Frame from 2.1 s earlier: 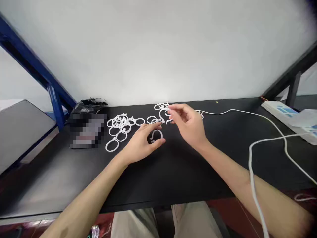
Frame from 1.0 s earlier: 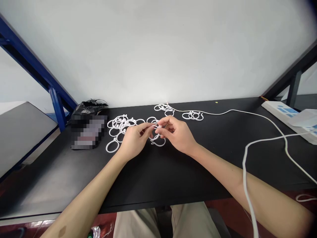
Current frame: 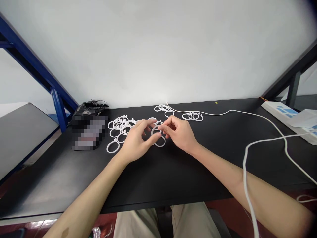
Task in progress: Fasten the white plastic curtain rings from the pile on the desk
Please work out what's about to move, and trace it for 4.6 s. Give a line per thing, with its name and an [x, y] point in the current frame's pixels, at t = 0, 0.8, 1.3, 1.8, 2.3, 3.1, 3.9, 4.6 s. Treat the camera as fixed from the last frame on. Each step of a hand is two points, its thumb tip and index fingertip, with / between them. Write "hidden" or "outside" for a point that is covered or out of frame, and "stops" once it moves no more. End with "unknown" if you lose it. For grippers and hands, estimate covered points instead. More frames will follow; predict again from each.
white plastic curtain ring: [159, 141] [158, 140] [162, 131] [162, 127] [158, 132] hidden hidden hidden
white plastic curtain ring: hidden [156, 125] [156, 125] [156, 125] [157, 126] [158, 126] [150, 132] [150, 130]
left hand: [159, 133]/[157, 123] [136, 123]/[133, 116] [148, 129]/[150, 124] [152, 132]/[153, 124] [161, 139]/[159, 126] [140, 125]/[137, 117] [150, 125]/[152, 129] [156, 132]/[155, 127]
right hand: [157, 126]/[163, 130] [151, 145]/[151, 142] [156, 131]/[154, 131] [157, 127]/[157, 130] [156, 128]/[156, 130] [159, 131]/[159, 133] [155, 129]/[156, 132] [157, 126]/[156, 128]

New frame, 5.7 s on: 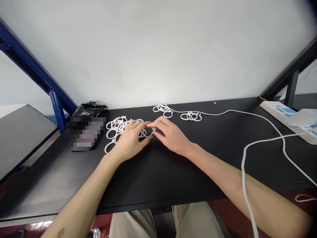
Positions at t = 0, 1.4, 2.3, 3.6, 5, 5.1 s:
white plastic curtain ring: [185, 116] [180, 118] [149, 130] [150, 132] hidden hidden
white plastic curtain ring: [193, 116] [193, 116] [193, 116] [193, 116] [150, 123] [150, 123]
left hand: [151, 136]/[152, 125] [139, 127]/[135, 119] [149, 126]/[150, 130] [156, 135]/[153, 129] [151, 127]/[155, 122] [152, 129]/[154, 122]
right hand: [157, 131]/[147, 128] [176, 116]/[177, 115] [152, 135]/[152, 136] [154, 127]/[155, 129] [154, 133]/[151, 133] [153, 134]/[151, 135]

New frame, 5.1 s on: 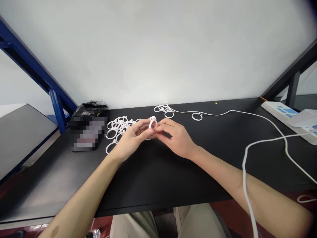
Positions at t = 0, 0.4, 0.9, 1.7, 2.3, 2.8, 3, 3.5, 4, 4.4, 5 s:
white plastic curtain ring: [152, 124] [155, 132] [158, 135] hidden hidden hidden hidden hidden hidden hidden hidden
white plastic curtain ring: [197, 116] [197, 116] [197, 116] [191, 118] [152, 126] [155, 132] [154, 131] [154, 131] [155, 130] [154, 132] hidden
white plastic curtain ring: [169, 114] [169, 114] [169, 114] [169, 114] [169, 114] [169, 114] [169, 114] [169, 114] [169, 114] [169, 114] [168, 121]
left hand: [154, 129]/[156, 122] [160, 139]/[158, 127] [162, 141]/[160, 129] [133, 124]/[128, 116] [157, 128]/[159, 126] [160, 139]/[157, 127] [160, 137]/[156, 125] [160, 135]/[157, 124] [159, 133]/[158, 126] [159, 134]/[158, 128] [140, 125]/[138, 118]
right hand: [156, 134]/[153, 135] [157, 129]/[158, 124] [157, 128]/[160, 133] [188, 118]/[189, 120] [157, 132]/[154, 133] [157, 128]/[156, 127] [157, 127]/[158, 126] [158, 125]/[162, 131] [159, 124]/[162, 130] [160, 124]/[162, 131] [169, 124]/[167, 126]

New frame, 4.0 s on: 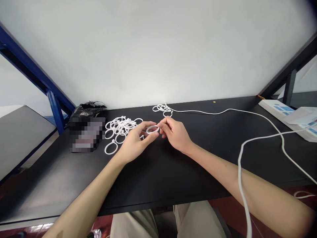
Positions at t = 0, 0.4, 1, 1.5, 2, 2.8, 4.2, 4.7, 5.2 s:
white plastic curtain ring: [167, 114] [167, 114] [167, 120] [150, 128] [152, 133] [155, 134] hidden hidden hidden
white plastic curtain ring: hidden hidden [157, 108] [157, 108] [157, 108] [157, 108] [157, 123] [153, 130] [153, 133]
white plastic curtain ring: hidden hidden [164, 108] [164, 108] [164, 108] [164, 108] [164, 123] stops
white plastic curtain ring: hidden hidden [160, 107] [160, 107] [160, 107] [160, 107] [161, 118] [158, 123] [157, 123]
left hand: [157, 132]/[157, 125] [158, 133]/[157, 128] [139, 125]/[136, 118] [146, 125]/[148, 124] [152, 129]/[155, 128] [160, 139]/[157, 129] [148, 128]/[148, 122] [155, 136]/[154, 125] [158, 138]/[155, 129]
right hand: [157, 124]/[161, 130] [158, 123]/[160, 130] [168, 123]/[166, 125] [152, 135]/[149, 131] [154, 128]/[156, 132] [156, 126]/[158, 131] [166, 121]/[163, 122] [160, 130]/[154, 124] [157, 126]/[159, 131]

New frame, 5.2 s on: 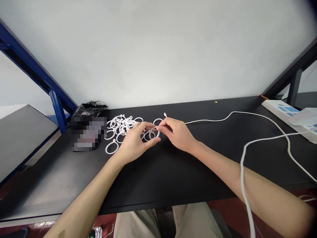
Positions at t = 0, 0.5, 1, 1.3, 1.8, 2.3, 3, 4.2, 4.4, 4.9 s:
white plastic curtain ring: [154, 134] [149, 128] hidden hidden hidden hidden hidden hidden hidden hidden
white plastic curtain ring: [164, 125] [165, 124] [166, 124] [165, 122] [161, 124] [154, 131] hidden hidden hidden hidden
white plastic curtain ring: [158, 122] [158, 122] [158, 122] [158, 122] [158, 122] [157, 124] [156, 127] [152, 127] [152, 129] [153, 131]
left hand: [159, 139]/[156, 129] [152, 133]/[149, 124] [137, 127]/[132, 118] [140, 127]/[137, 119] [149, 130]/[148, 123] [158, 136]/[156, 124] [142, 125]/[138, 116] [151, 129]/[152, 129] [153, 131]/[152, 130] [156, 136]/[154, 122]
right hand: [158, 127]/[160, 131] [166, 118]/[164, 124] [171, 126]/[169, 122] [171, 123]/[171, 124] [163, 123]/[160, 121] [159, 126]/[156, 128] [160, 130]/[155, 126] [162, 125]/[158, 126] [158, 127]/[156, 126] [158, 126]/[157, 128]

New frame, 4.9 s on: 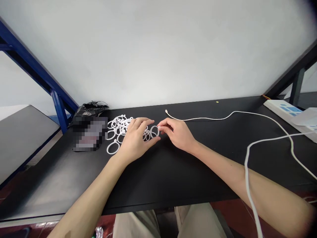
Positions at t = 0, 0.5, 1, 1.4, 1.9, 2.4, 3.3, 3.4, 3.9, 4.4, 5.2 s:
white plastic curtain ring: [155, 132] [149, 127] hidden hidden hidden hidden hidden hidden hidden hidden hidden
left hand: [157, 136]/[155, 122] [152, 132]/[151, 121] [143, 126]/[135, 115] [142, 124]/[133, 113] [152, 132]/[147, 118] [149, 130]/[143, 118] [156, 138]/[155, 130] [155, 137]/[155, 130] [154, 137]/[155, 130] [154, 137]/[153, 138] [155, 132]/[157, 128]
right hand: [159, 126]/[158, 129] [158, 127]/[157, 120] [160, 127]/[158, 125] [160, 128]/[158, 128] [160, 129]/[159, 128] [160, 129]/[158, 129] [165, 128]/[165, 125] [166, 128]/[165, 125] [166, 128]/[165, 124] [162, 128]/[161, 129] [158, 131]/[160, 135]

